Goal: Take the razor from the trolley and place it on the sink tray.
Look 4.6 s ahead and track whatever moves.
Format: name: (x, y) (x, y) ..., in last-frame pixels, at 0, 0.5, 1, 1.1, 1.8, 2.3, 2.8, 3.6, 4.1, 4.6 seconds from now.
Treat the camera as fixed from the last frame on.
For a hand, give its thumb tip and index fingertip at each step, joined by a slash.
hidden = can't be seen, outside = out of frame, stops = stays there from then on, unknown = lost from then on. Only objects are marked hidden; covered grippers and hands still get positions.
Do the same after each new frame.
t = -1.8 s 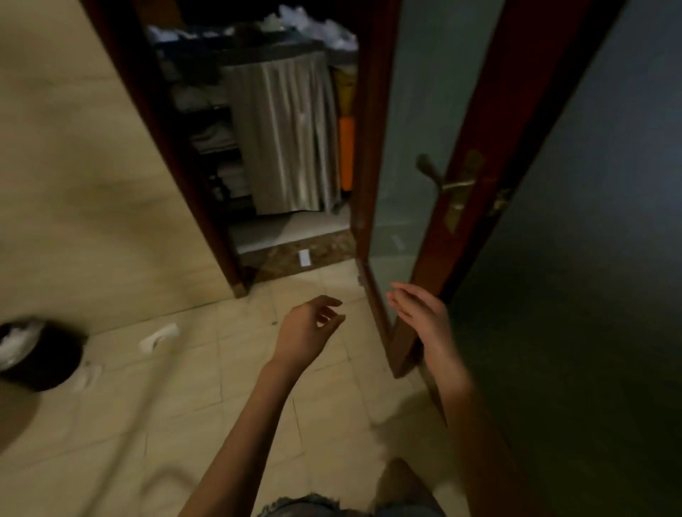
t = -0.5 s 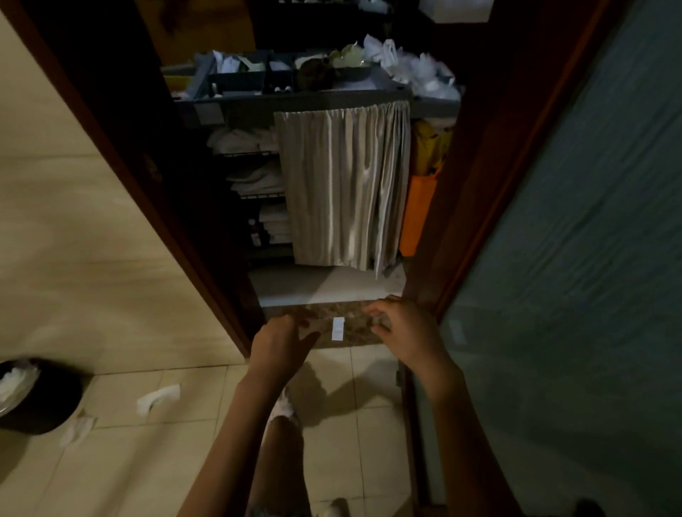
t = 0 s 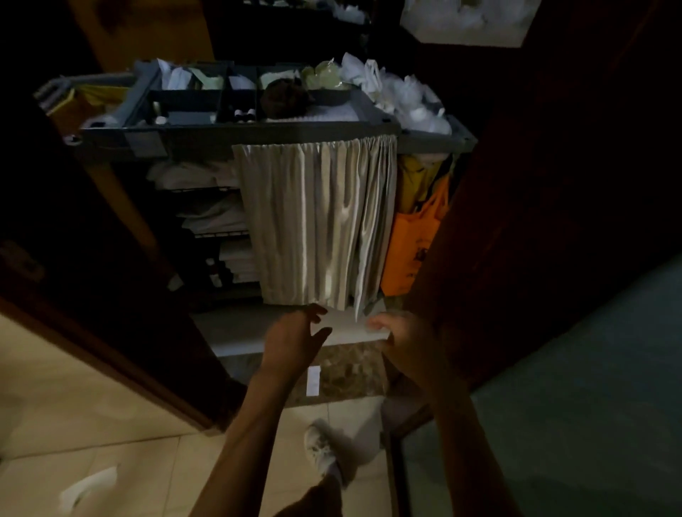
clear amenity packet with pink strip: hidden hidden hidden hidden hidden hidden (239, 84) (211, 66) (209, 78) (196, 72)
left hand: (331, 328)/(325, 309) (304, 204)/(301, 192) (263, 165)/(260, 156) (251, 148)/(251, 139) (221, 101)/(219, 95) (214, 83)/(219, 83) (211, 82)/(214, 74) (192, 58)/(206, 63) (205, 78)/(207, 79) (194, 72)/(197, 73)
right hand: (372, 345)/(367, 324) (337, 209)/(331, 196) (284, 153)/(278, 144) (271, 137)/(266, 130) (227, 101)/(223, 100) (234, 91)/(232, 89) (236, 92)/(251, 82) (223, 72)/(214, 69) (224, 77)/(216, 73) (238, 87)/(248, 79)

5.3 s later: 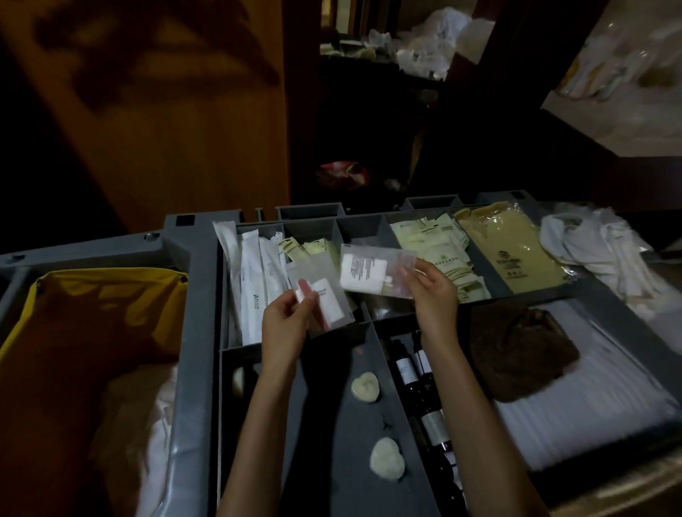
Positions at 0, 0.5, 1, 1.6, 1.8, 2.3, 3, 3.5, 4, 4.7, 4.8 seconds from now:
clear amenity packet with pink strip: (320, 295) (445, 333) (635, 411) outside outside hidden hidden hidden hidden hidden hidden
clear amenity packet with pink strip: (376, 271) (468, 324) (673, 415) outside hidden hidden hidden hidden hidden hidden hidden
left hand: (312, 288)/(323, 294) (444, 323)/(461, 329) (660, 448)/(672, 431) outside unknown
right hand: (401, 271)/(402, 261) (473, 321)/(476, 298) outside outside unknown

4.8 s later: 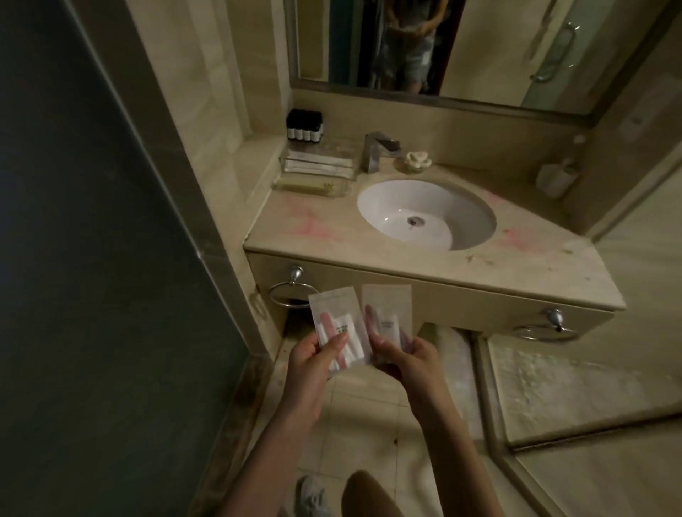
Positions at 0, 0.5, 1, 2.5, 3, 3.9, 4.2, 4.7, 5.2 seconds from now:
clear amenity packet with pink strip: (340, 328) (317, 216) (311, 151) (285, 153) (302, 148) (300, 155) stops
clear amenity packet with pink strip: (388, 321) (347, 220) (333, 155) (302, 173) (299, 150) hidden hidden hidden hidden
left hand: (346, 338)/(342, 324) (321, 228)/(314, 230) (313, 171)/(314, 173) (288, 172)/(286, 174) (303, 163)/(301, 162) (295, 180)/(299, 170) (296, 178)/(299, 187) (297, 193)/(298, 192) (299, 202)/(300, 192)
right hand: (374, 338)/(370, 336) (341, 229)/(339, 231) (333, 165)/(330, 162) (304, 175)/(315, 175) (306, 151)/(304, 150) (302, 164)/(308, 172) (305, 164)/(312, 178) (311, 177)/(313, 180) (310, 174)/(314, 177)

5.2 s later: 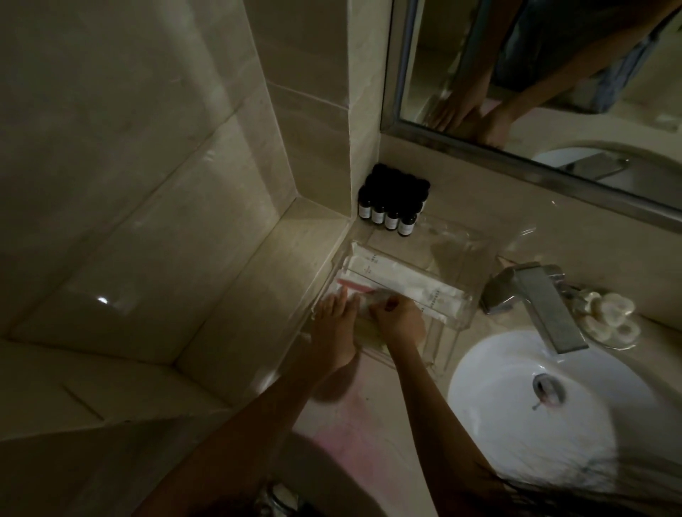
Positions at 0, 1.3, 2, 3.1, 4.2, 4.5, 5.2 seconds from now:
clear amenity packet with pink strip: (360, 295) (342, 385) hidden hidden hidden hidden hidden
left hand: (342, 361)/(352, 325) (257, 510)/(259, 494) unknown
right hand: (376, 304)/(382, 305) (294, 480)/(291, 470) unknown

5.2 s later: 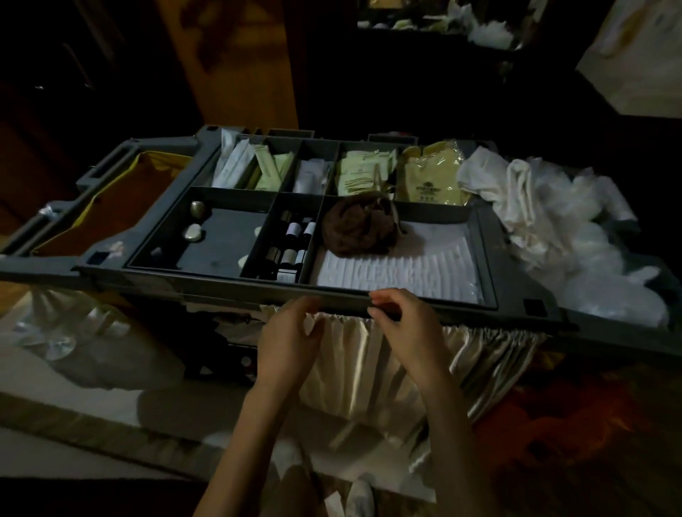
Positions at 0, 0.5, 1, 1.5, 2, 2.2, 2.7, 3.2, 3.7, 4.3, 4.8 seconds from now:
clear amenity packet with pink strip: hidden hidden hidden hidden hidden hidden hidden (315, 150) (273, 154) (276, 172) (281, 182)
clear amenity packet with pink strip: hidden hidden hidden hidden hidden hidden hidden hidden (289, 160) (297, 154) (319, 177)
left hand: (321, 320)/(325, 300) (295, 241)/(296, 228) (242, 202)/(247, 189) (275, 190)/(282, 176) (272, 192)/(280, 174) (271, 192)/(280, 174) (272, 192)/(281, 175) (272, 193)/(281, 176) (254, 161)/(244, 143) (263, 170)/(259, 171) (274, 181)/(276, 179)
right hand: (370, 307)/(369, 294) (330, 236)/(329, 226) (259, 194)/(258, 189) (292, 191)/(293, 188) (305, 175)/(303, 167) (312, 182)/(318, 167) (314, 170)/(304, 171) (314, 162)/(319, 158) (279, 162)/(290, 154) (291, 158)/(297, 156) (314, 174)/(323, 169)

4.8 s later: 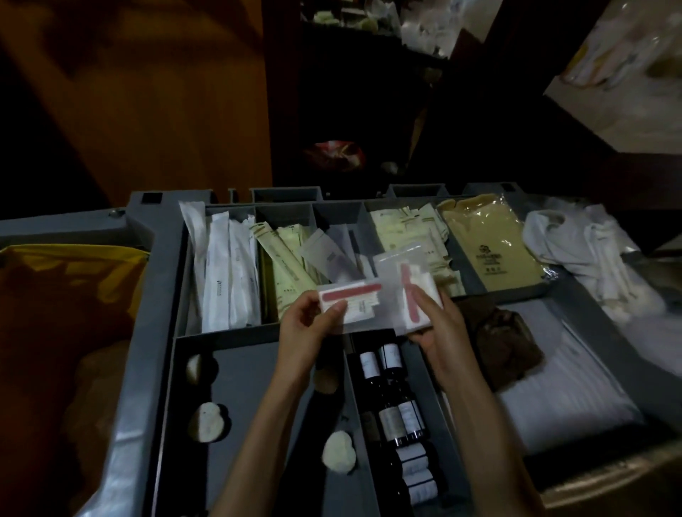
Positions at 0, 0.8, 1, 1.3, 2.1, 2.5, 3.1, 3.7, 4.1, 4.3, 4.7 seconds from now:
clear amenity packet with pink strip: (353, 304) outside outside hidden hidden hidden hidden hidden hidden hidden hidden
clear amenity packet with pink strip: (411, 289) outside outside hidden hidden hidden hidden hidden hidden hidden hidden
left hand: (341, 305)/(340, 299) outside outside unknown
right hand: (407, 289)/(408, 274) outside outside unknown

